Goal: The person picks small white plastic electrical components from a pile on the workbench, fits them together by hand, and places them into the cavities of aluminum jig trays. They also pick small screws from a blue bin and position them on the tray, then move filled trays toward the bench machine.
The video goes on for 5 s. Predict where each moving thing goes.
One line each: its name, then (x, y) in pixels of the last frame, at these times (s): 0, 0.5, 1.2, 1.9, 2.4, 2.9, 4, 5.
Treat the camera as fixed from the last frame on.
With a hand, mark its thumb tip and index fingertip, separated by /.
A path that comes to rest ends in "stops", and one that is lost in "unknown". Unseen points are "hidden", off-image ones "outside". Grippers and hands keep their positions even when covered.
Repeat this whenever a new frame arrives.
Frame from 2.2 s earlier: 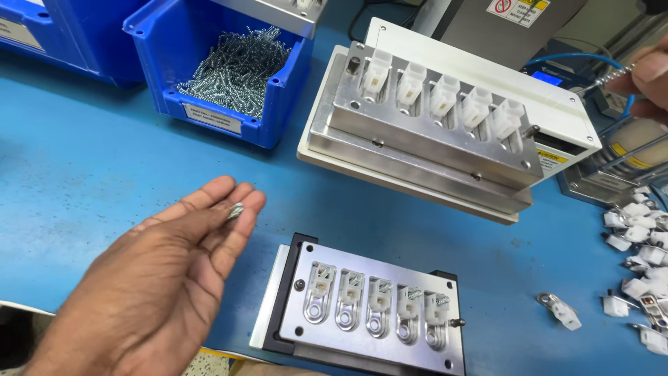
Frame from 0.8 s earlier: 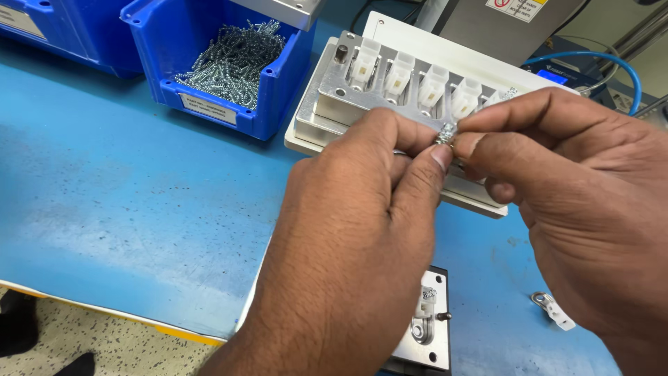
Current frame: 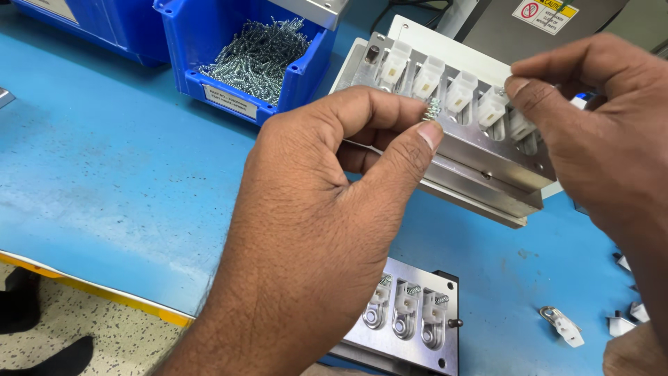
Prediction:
small bunch of screws: (431, 110) (448, 131) (477, 104) (488, 55) (490, 52) (447, 47) (456, 79) hidden
small silver screw: hidden (451, 124) (468, 95) (492, 55) (493, 51) (531, 31) hidden hidden
small silver screw: hidden hidden hidden hidden hidden hidden (473, 64) (442, 60)
left hand: (431, 133)/(434, 127) (447, 149)/(447, 131) (489, 108)/(481, 84) (504, 74)/outside (475, 69)/(495, 49) (425, 63)/(445, 51) (437, 79)/(453, 74) (260, 70)/(263, 51)
right hand: (519, 92)/(525, 83) (474, 134)/(475, 116) (514, 76)/(534, 43) (515, 55)/(502, 81) (547, 43)/(515, 31) (570, 34)/(580, 14) (509, 77)/(505, 49) (472, 76)/(458, 55)

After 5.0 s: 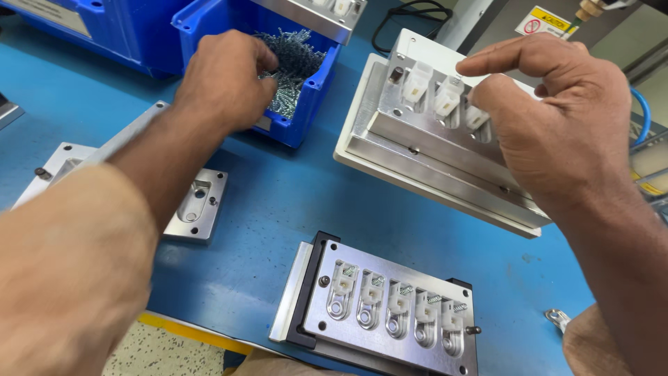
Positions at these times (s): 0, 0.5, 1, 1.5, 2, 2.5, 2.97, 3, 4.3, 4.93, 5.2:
aluminum jig tray with white components: (464, 120) (464, 120) (464, 120) (464, 120) (464, 120) (464, 120) (464, 120) (464, 120) hidden hidden (498, 135)
aluminum jig tray with white components: (397, 308) (397, 308) (397, 308) (397, 308) (397, 308) (397, 308) (397, 308) (397, 308) outside outside outside
small silver screw: hidden (283, 58) outside (499, 39) (434, 52) (430, 52) hidden hidden hidden hidden hidden
left hand: (269, 81)/(271, 62) (285, 56)/(275, 58) (465, 5)/(448, 30) (333, 11)/(310, 34) (294, 107)/(278, 103) (308, 189)/(300, 191) (275, 236)/(267, 230) (275, 245)/(267, 238) outside (61, 151)/(81, 153) (227, 198)/(235, 198)
right hand: (486, 93)/(471, 73) (511, 61)/(511, 41) outside (508, 26)/(505, 31) (443, 61)/(450, 57) (434, 58)/(442, 50) (446, 50)/(431, 42) (449, 45)/(432, 37) outside unknown

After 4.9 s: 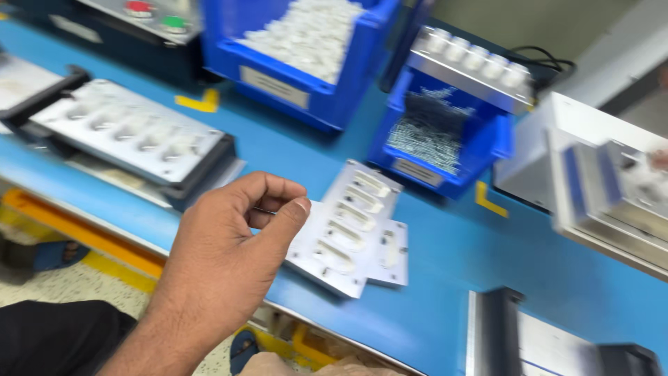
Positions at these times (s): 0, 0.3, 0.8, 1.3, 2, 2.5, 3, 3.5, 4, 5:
aluminum jig tray with white components: hidden (663, 201) (623, 180) outside outside outside hidden hidden hidden hidden
aluminum five-cavity jig tray: (347, 225) (347, 225) (347, 225) (347, 225) (347, 225) (356, 225) (365, 226) (348, 247) outside outside
aluminum five-cavity jig tray: (386, 251) (386, 251) (386, 251) (386, 251) (386, 251) (386, 251) (386, 251) (386, 251) (362, 248) (483, 292)
left hand: (307, 210)/(304, 207) (433, 256)/(424, 253) (452, 302)/(439, 298) (439, 303)/(424, 297) (76, 331)/(94, 318) (175, 274)/(186, 267) (348, 256)/(306, 248) (330, 274)/(330, 247) (387, 233)/(343, 216) (498, 354)/(421, 258)

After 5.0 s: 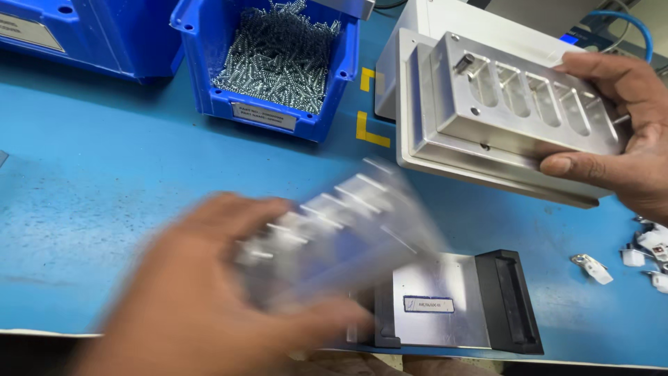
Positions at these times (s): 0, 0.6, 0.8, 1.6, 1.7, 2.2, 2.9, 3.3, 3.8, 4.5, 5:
aluminum five-cavity jig tray: (334, 240) (341, 279) (313, 282) (325, 273) (348, 277) (551, 320) stops
handful of white plastic components: hidden hidden hidden hidden (626, 215) outside (523, 221) (571, 258) (462, 274) (520, 236) (501, 236)
white plastic component with metal tab: hidden hidden hidden hidden hidden hidden (579, 194) outside (592, 89) (607, 111) (607, 111)
white plastic component with metal tab: hidden hidden hidden hidden hidden hidden hidden hidden (484, 263) (603, 163) (583, 102)
white plastic component with metal tab: hidden hidden hidden hidden hidden hidden hidden (577, 226) (472, 223) (530, 162) (507, 135)
white plastic component with metal tab: hidden hidden hidden hidden hidden hidden hidden hidden (439, 273) (503, 229) (493, 222)
white plastic component with metal tab: hidden hidden hidden hidden hidden hidden (543, 243) (585, 292) (471, 315) (553, 271) (525, 267)
left hand: (344, 306)/(280, 214) (379, 337)/(351, 237) (343, 334)/(328, 236) (336, 325)/(314, 229) (361, 327)/(343, 228) outside/(624, 211) (517, 188)/(531, 186) (572, 203)/(589, 223) (468, 192)/(485, 223) (507, 136)/(569, 157) (483, 124)/(523, 148)
right hand: (533, 164)/(573, 63) (606, 272)/(605, 218) (631, 285)/(633, 238) (639, 236)/(610, 198) (638, 234)/(608, 199) (657, 172)/(651, 163) (593, 188)/(564, 173) outside (598, 85)/(605, 69) (616, 177)/(620, 115) (591, 116)/(596, 50)

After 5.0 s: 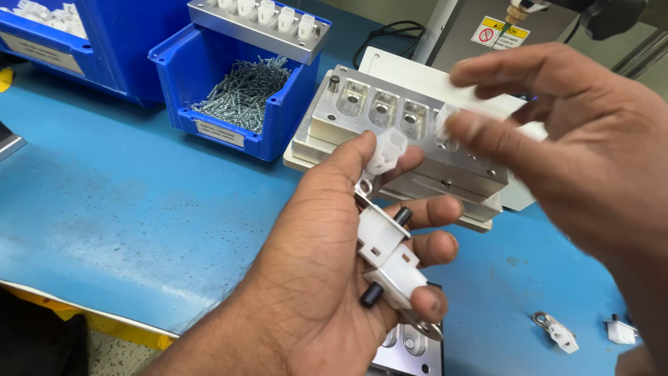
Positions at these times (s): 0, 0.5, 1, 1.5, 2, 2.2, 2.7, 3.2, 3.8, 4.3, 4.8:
handful of white plastic components: (388, 251) (375, 331) (312, 230) (363, 220) hidden hidden hidden hidden hidden hidden hidden
white plastic component with metal tab: (386, 151) (433, 103) (414, 115) stops
white plastic component with metal tab: (380, 235) (378, 312) (353, 154) (401, 87) (384, 104) stops
white plastic component with metal tab: (398, 279) (374, 356) (310, 230) (362, 220) (359, 360) (321, 213) (358, 84) (352, 96) stops
white plastic component with metal tab: (558, 333) (558, 333) (558, 333) (558, 333) (558, 333) (558, 333) (558, 333) (558, 333) (568, 328) (538, 354) (512, 353)
left hand: (361, 140)/(414, 169) (374, 241)/(391, 273) (341, 108)/(355, 127) (353, 129)/(384, 140) (357, 372)/(383, 327) (325, 243)/(319, 216) (370, 93)/(359, 77) (396, 68)/(380, 50) (570, 298)/(525, 305) (556, 309)/(558, 337) (532, 304)/(534, 332)
right hand: (451, 136)/(458, 84) (435, 115)/(453, 82) (422, 109)/(435, 64) (391, 99)/(408, 54) (401, 102)/(399, 64) (457, 230)/(423, 143) (493, 18)/outside (519, 71)/(531, 26) (563, 345)/(553, 309) (630, 354)/(609, 304) (643, 364)/(603, 301)

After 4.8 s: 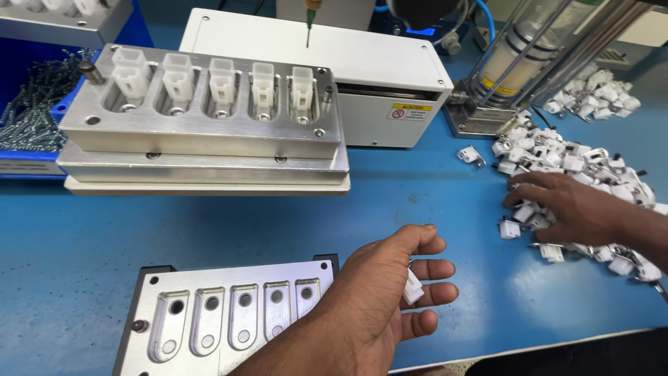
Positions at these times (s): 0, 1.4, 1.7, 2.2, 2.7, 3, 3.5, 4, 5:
handful of white plastic components: (530, 212) (405, 240) (432, 254) (379, 336) (228, 363) (278, 337) (294, 314) outside (237, 318)
white plastic component with metal tab: hidden (427, 172) (450, 197) (408, 252) (342, 268) (318, 294) hidden hidden hidden
white plastic component with metal tab: hidden hidden hidden hidden (216, 339) (271, 306) (301, 263) (317, 293) hidden
left hand: (425, 232)/(436, 255) (383, 193)/(407, 201) (435, 197)/(440, 212) (373, 269)/(390, 282) (196, 293)/(249, 311) (243, 270)/(296, 286) (251, 236)/(296, 272) (294, 294)/(325, 310) (222, 273)/(265, 280)
right hand: (539, 241)/(503, 199) (440, 182)/(416, 159) (451, 224)/(436, 182) (412, 277)/(410, 228) (344, 288)/(344, 244) (304, 313)/(306, 262) (335, 269)/(343, 247) (332, 315)/(319, 256) (295, 278)/(293, 222)

